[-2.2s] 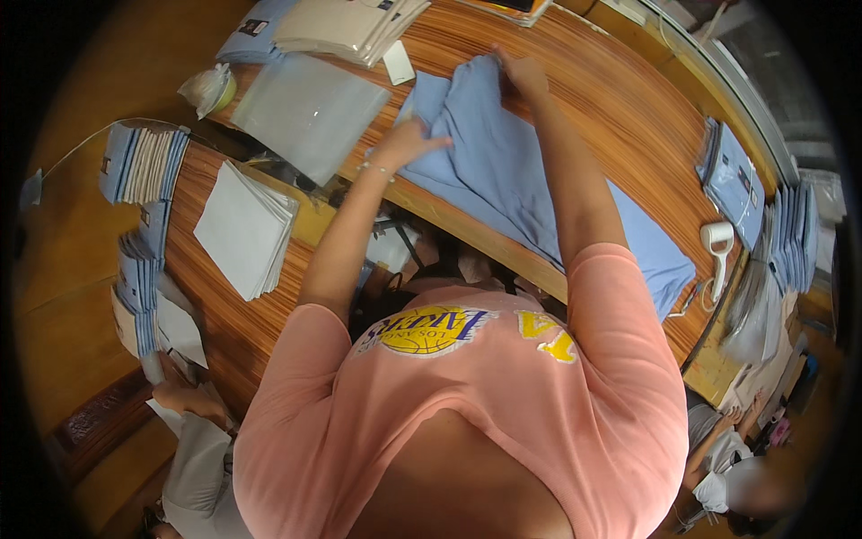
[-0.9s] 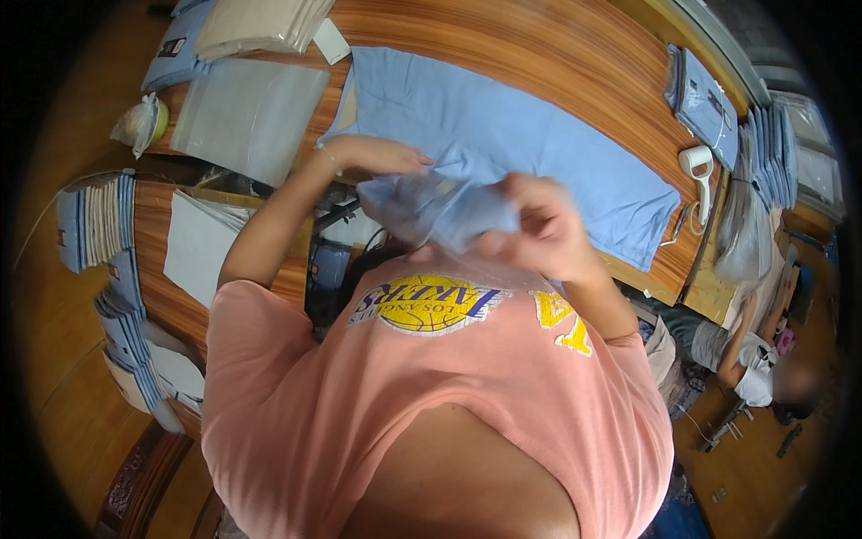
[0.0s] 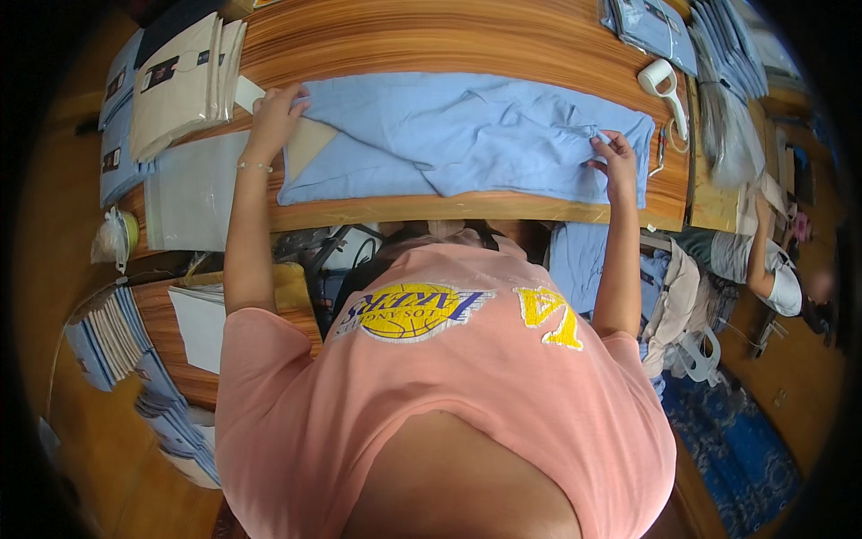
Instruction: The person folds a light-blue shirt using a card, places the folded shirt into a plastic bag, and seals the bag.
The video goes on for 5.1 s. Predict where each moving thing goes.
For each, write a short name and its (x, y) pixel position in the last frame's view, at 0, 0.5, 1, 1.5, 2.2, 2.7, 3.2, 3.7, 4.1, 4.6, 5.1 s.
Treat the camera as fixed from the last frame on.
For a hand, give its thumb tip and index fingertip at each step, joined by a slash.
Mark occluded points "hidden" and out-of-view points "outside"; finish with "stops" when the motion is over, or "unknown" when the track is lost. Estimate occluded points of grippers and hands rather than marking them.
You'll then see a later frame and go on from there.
light-blue shirt: (465, 135) (476, 132) (489, 137) (475, 137) (468, 131) (454, 134) (497, 147) (463, 126) (459, 127) (448, 127) (448, 125)
navy and white hang tag: (249, 94) (249, 94) (249, 94) (249, 94) (249, 94) (249, 94) (338, 78) (366, 71) stops
left hand: (308, 104)/(304, 94) (556, 158)/(567, 128) (567, 124)/(565, 125) (547, 130)/(541, 105) (559, 139)/(570, 124) (572, 183)/(554, 140) (470, 156)/(487, 144) (378, 124)/(366, 116) (366, 130)/(361, 125) (343, 132)/(347, 129) (343, 125)/(354, 122)
right hand: (591, 140)/(593, 136) (627, 158)/(645, 156) (608, 157)/(603, 131) (586, 151)/(586, 142) (583, 163)/(585, 163) (585, 117)/(568, 105) (548, 90)/(520, 81) (467, 52)/(472, 53) (442, 50)/(443, 52) (426, 44)/(428, 51) (430, 45)/(422, 47)

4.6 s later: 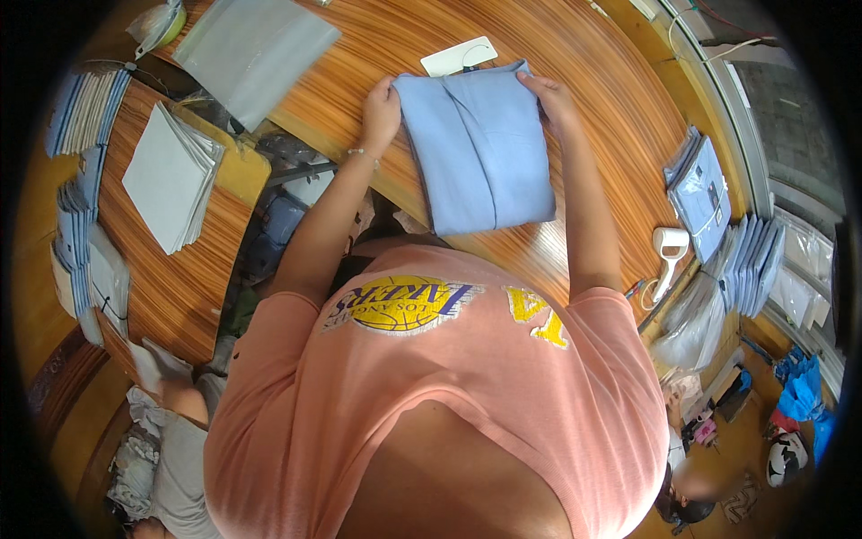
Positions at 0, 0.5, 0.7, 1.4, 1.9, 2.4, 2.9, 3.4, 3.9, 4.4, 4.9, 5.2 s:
light-blue shirt: (478, 151) (479, 150) (477, 149) (475, 148) (473, 143) (473, 140) (475, 141) (471, 122) (471, 121) (471, 122) (478, 128) (480, 130)
left hand: (397, 87)/(403, 88) (404, 81)/(413, 87) (414, 92)/(414, 96) (425, 137)/(411, 137) (429, 141)/(415, 142) (441, 217)/(431, 215) (467, 178)/(489, 152) (514, 185)/(541, 153) (507, 196)/(543, 161) (507, 195)/(541, 159) (419, 110)/(440, 94) (428, 108)/(447, 91)
right hand: (522, 77)/(517, 84) (524, 80)/(517, 77) (521, 80)/(516, 77) (536, 120)/(541, 124) (535, 124)/(542, 128) (537, 197)/(544, 187) (496, 209)/(506, 199) (543, 181)/(548, 170) (534, 189)/(540, 185) (521, 209)/(526, 205) stops

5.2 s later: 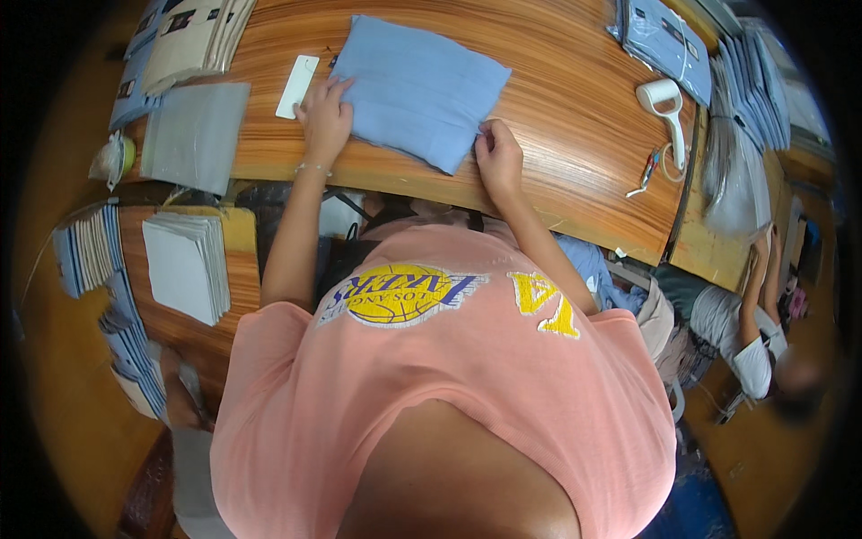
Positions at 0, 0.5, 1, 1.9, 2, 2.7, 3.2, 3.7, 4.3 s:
light-blue shirt: (415, 92) (413, 94) (406, 76) (416, 100) stops
white lint roller: (664, 110) (664, 110) (673, 120) (426, 69) (488, 102) (619, 124) (655, 132) stops
small piece of white tape: (621, 252) (621, 252) (621, 252) (621, 252) (621, 252) (621, 252) (621, 252) (631, 265) (411, 77)
left hand: (348, 99)/(355, 76) (451, 101)/(471, 83) (457, 162)/(482, 136) (379, 58)/(389, 39) (381, 60)/(391, 41) (376, 60)/(386, 40) (368, 64)/(375, 45) (349, 75)/(346, 57) (402, 93)/(402, 87)
right hand: (483, 136)/(486, 130) (481, 155)/(489, 145) (675, 134)/(693, 132) (454, 70)/(460, 85) (505, 94)/(508, 109) (634, 144)/(623, 144) (638, 270)/(635, 274) (637, 262)/(634, 259) (435, 80)/(440, 80)

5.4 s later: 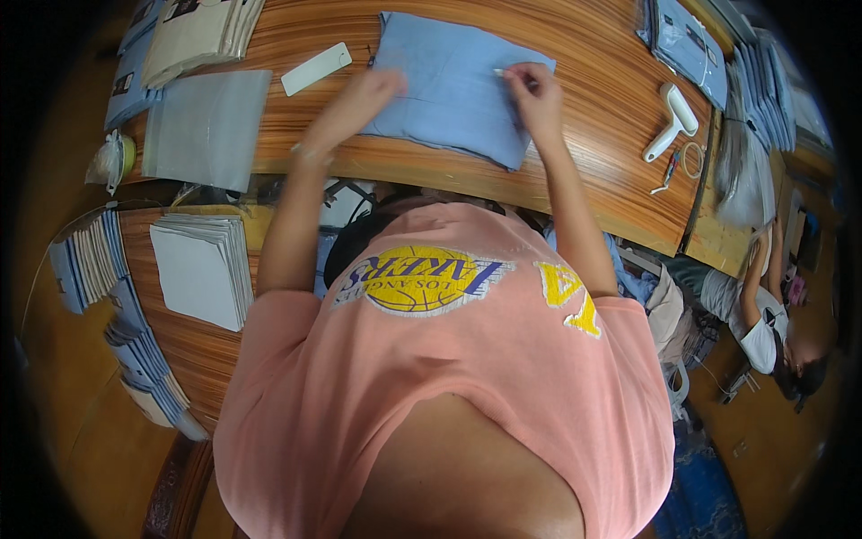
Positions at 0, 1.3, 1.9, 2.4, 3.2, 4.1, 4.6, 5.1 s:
light-blue shirt: (455, 89) (455, 89) (455, 89) (455, 89) (448, 89) (473, 40) (492, 116) (488, 117)
navy and white hang tag: (317, 69) (317, 69) (317, 69) (317, 69) (317, 69) (425, 73) (492, 87) (487, 94)
small piece of white tape: (500, 73) (618, 162) (636, 250) (644, 252) stops
left hand: (395, 93)/(395, 95) (347, 90)/(305, 75) (398, 82)/(370, 42) (482, 91)/(486, 60) (325, 128)/(325, 117) (391, 54)/(377, 41) (414, 174)/(432, 183) (423, 161)/(415, 155)
right hand: (509, 77)/(513, 75) (622, 154)/(627, 155) (646, 247)/(638, 242) (548, 97)/(561, 82) (533, 70)/(542, 52) outside (550, 204)/(538, 185) (541, 179)/(544, 175)

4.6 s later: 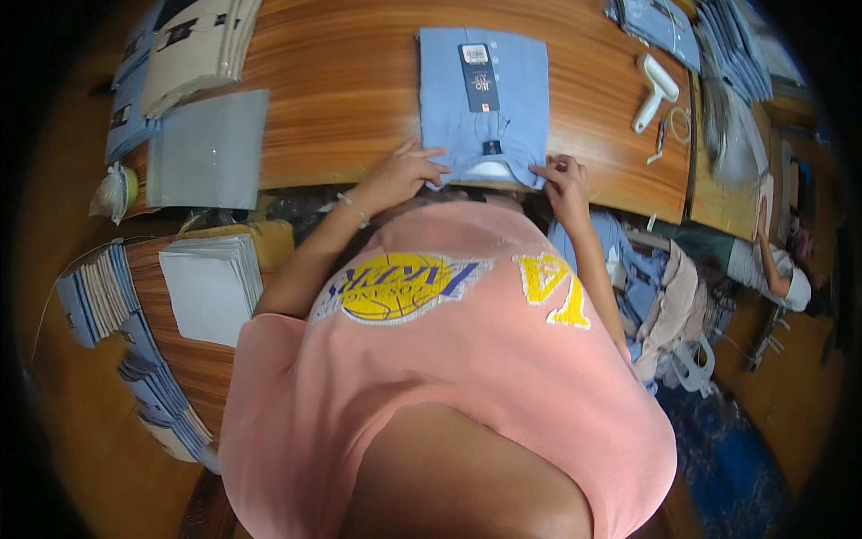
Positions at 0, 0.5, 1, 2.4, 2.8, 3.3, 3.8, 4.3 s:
navy and white hang tag: (478, 77) (475, 86) (475, 86) (468, 90) (480, 90) (508, 103) stops
left hand: (416, 172)/(435, 179) (423, 160)/(414, 155) (423, 182)/(418, 175) (465, 114)/(464, 99) (474, 131)/(471, 124) (417, 149)/(405, 145) (424, 176)/(413, 167) (399, 138)/(400, 120)
right hand: (552, 186)/(537, 168) (539, 163)/(541, 159) (532, 177)/(534, 170) (477, 106)/(483, 96) (490, 103)/(488, 100) (554, 132)/(560, 123) (534, 175)/(539, 169) (509, 113)/(514, 110)

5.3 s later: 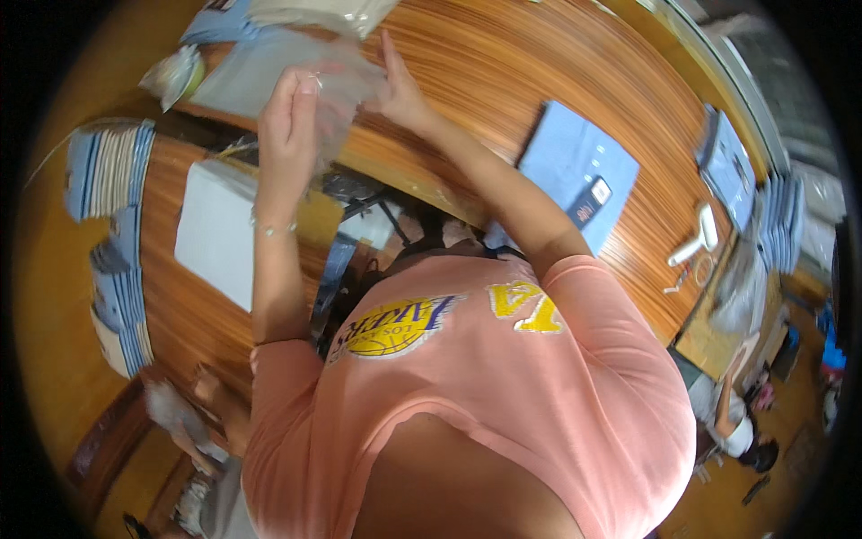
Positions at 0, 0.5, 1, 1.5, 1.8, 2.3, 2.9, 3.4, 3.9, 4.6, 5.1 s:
light-blue shirt: (570, 178) (570, 178) (565, 194) (557, 191) stops
clear plastic bag: (330, 97) (570, 112) (651, 143) (631, 101) (615, 91) (618, 98) (592, 84) (593, 92) (592, 98) (584, 125) (565, 165)
left hand: (314, 79)/(338, 78) (528, 46)/(526, 54) (551, 105)/(541, 106) (604, 87)/(598, 94) (580, 77)/(580, 83) (580, 80)/(575, 80) (545, 115)/(543, 103) (551, 117)/(554, 103) (539, 123)/(540, 102) (527, 148)/(526, 127) (507, 188)/(509, 168)
right hand: (350, 99)/(376, 39) (635, 109)/(624, 101) (649, 162)/(658, 150) (667, 126)/(660, 98) (641, 137)/(632, 132) (655, 148)/(646, 141) (623, 150)/(618, 152) (619, 164)/(617, 156) (621, 166)/(615, 158) (613, 197)/(604, 189) (587, 236)/(583, 222)

